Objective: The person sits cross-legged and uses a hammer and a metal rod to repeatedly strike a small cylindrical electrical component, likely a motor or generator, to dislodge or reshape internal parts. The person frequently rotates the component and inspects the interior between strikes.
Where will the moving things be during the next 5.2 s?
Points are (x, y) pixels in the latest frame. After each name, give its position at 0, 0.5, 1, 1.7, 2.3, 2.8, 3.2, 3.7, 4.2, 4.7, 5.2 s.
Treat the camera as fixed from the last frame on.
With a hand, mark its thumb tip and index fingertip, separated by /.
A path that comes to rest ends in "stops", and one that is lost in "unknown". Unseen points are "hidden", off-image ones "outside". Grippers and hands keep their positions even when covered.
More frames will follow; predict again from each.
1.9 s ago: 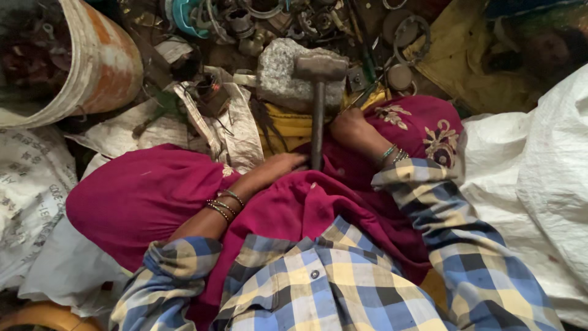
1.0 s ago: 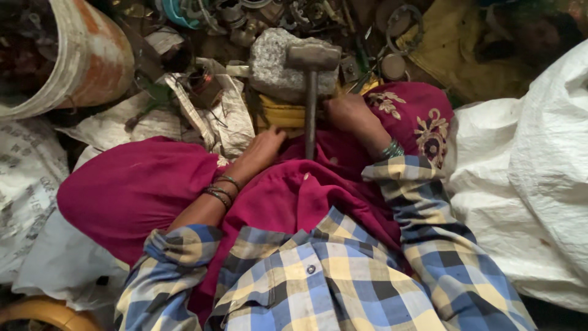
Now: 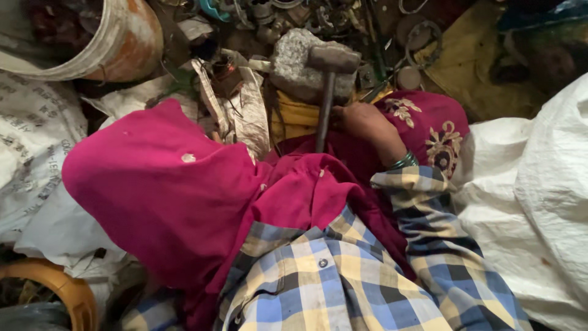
small motor stator with copper windings: (225, 79) (225, 79) (225, 79) (225, 79) (225, 79) (225, 79) (225, 79) (214, 83) (229, 83) (299, 58) (300, 68)
left hand: (101, 174)/(106, 167) (103, 195)/(109, 193) (112, 208)/(115, 210) (254, 135)/(257, 133) (326, 185)/(345, 175) (332, 187)/(333, 185) (317, 128)/(319, 120) (84, 40)/(65, 25) (124, 36)/(120, 25) (288, 93)/(266, 33) (307, 81)/(283, 38)
right hand: (336, 124)/(337, 115) (334, 126)/(332, 117) (338, 128)/(339, 120) (339, 172)/(330, 151) (425, 80)/(425, 70) (388, 103)/(390, 100) (360, 43)/(364, 20) (227, 91)/(214, 66) (232, 90)/(233, 81) (312, 75)/(313, 66) (313, 78)/(319, 68)

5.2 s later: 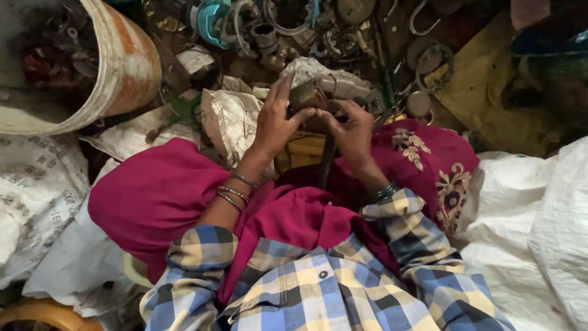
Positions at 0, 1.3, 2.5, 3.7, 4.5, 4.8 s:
short-handled sledge hammer: (338, 109) (341, 109) (384, 108) (346, 111) (355, 110) (355, 110)
left hand: (315, 111)/(291, 69) (310, 125)/(282, 69) (302, 121)/(287, 76) (307, 122)/(284, 71) (281, 114)/(284, 60) (286, 135)/(287, 68)
right hand: (322, 111)/(328, 101) (349, 119)/(330, 130) (357, 151)/(368, 132) (335, 141)/(338, 129) (344, 135)/(347, 132) (344, 135)/(346, 132)

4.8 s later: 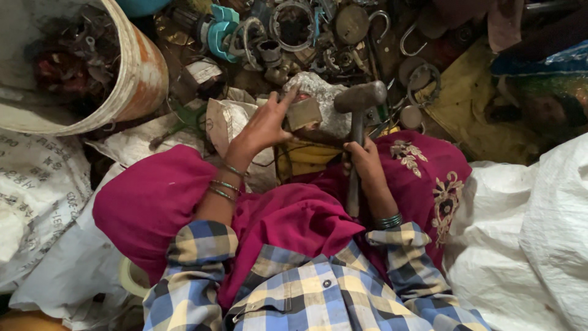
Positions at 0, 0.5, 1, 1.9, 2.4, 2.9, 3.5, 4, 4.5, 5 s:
short-handled sledge hammer: (357, 122) (357, 123) (357, 122) (373, 129) (362, 132) (417, 117) (348, 126) (356, 128) (428, 164) (373, 136)
small motor stator with copper windings: (303, 113) (307, 108) (318, 112) (312, 114) (314, 118) (310, 113) (306, 106) (306, 110) (310, 102) (309, 98)
left hand: (293, 143)/(298, 81) (315, 136)/(304, 82) (313, 138)/(305, 93) (320, 135)/(301, 88) (319, 133)/(302, 91) (318, 137)/(301, 93) (304, 136)/(305, 87) (316, 118)/(302, 85) (328, 115)/(305, 75) (327, 114)/(304, 75)
right hand: (348, 145)/(349, 142) (347, 143)/(348, 144) (346, 145)/(349, 143) (349, 161)/(358, 145) (346, 149)/(350, 136) (373, 156)/(388, 138) (339, 152)/(340, 136) (344, 149)/(347, 149) (374, 181)/(386, 173) (350, 168)/(357, 158)

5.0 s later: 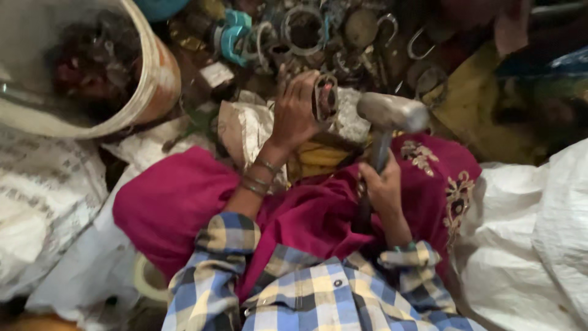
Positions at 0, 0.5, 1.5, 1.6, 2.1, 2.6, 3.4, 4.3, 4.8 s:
short-handled sledge hammer: (384, 136) (351, 131) (369, 137) (369, 137) (384, 141) (362, 144) (395, 136) (365, 136) (351, 140)
small motor stator with copper windings: (322, 98) (322, 106) (322, 107) (323, 107) (323, 104) (323, 113) (329, 97) (302, 84) (300, 100)
left hand: (339, 115)/(317, 76) (340, 125)/(325, 87) (333, 135)/(312, 78) (334, 133)/(313, 80) (325, 112)/(320, 80) (333, 114)/(324, 82) (333, 105)/(322, 78) (320, 102)/(295, 63) (279, 79)/(302, 84)
right hand: (362, 167)/(368, 158) (342, 164)/(346, 153) (358, 157)/(361, 159) (357, 156)/(360, 158) (360, 169)/(368, 157) (345, 168)/(352, 157) (369, 173)/(378, 161) (365, 151)/(357, 148) (336, 150)/(340, 153)

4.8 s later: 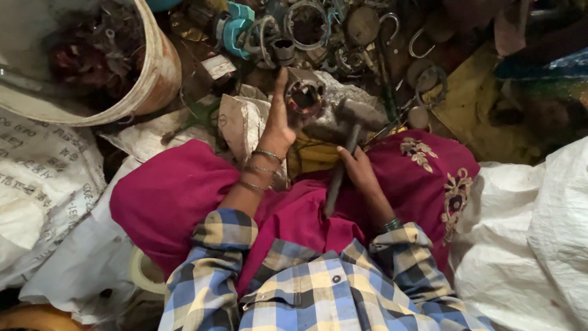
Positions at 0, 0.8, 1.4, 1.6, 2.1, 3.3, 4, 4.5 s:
short-handled sledge hammer: (354, 137) (352, 142) (352, 142) (352, 142) (355, 134) (372, 112) (399, 111) (352, 122)
small motor stator with copper windings: (304, 96) (340, 107) (345, 112) (345, 115) (322, 105) (325, 103) (325, 99) (323, 104)
left hand: (284, 73)/(306, 80) (331, 102)/(342, 109) (351, 131)/(340, 83) (351, 125)/(339, 86) (325, 123)/(319, 83) (316, 119)/(321, 86) (311, 114)/(322, 83) (319, 118)/(322, 86)
right hand: (338, 147)/(341, 150) (335, 130)/(355, 97) (357, 122)/(359, 103) (350, 124)/(350, 107) (357, 145)/(344, 146) (357, 145)/(366, 132) (380, 146)/(389, 133) (353, 142)/(360, 132)

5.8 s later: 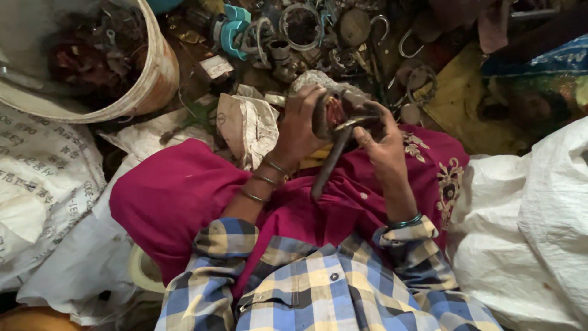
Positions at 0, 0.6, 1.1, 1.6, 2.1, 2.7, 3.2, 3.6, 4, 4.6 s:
small motor stator with copper windings: (330, 115) (320, 106) (328, 111) (325, 109) (351, 137) (357, 127) (337, 119) (313, 103) (312, 100) (288, 88)
left hand: (341, 131)/(321, 89) (337, 124)/(308, 77) (340, 127)/(316, 84) (341, 134)/(314, 81) (353, 160)/(351, 106) (357, 147)/(346, 98) (348, 132)/(326, 94) (333, 116)/(311, 86) (328, 110)/(307, 85) (308, 95)/(289, 76)
right hand: (355, 129)/(362, 109) (373, 130)/(377, 120) (349, 124)/(356, 121) (362, 125)/(366, 110) (357, 144)/(351, 113) (356, 126)/(359, 113) (341, 123)/(349, 102) (403, 76)/(409, 67) (384, 91)/(389, 92) (382, 84)/(391, 80)

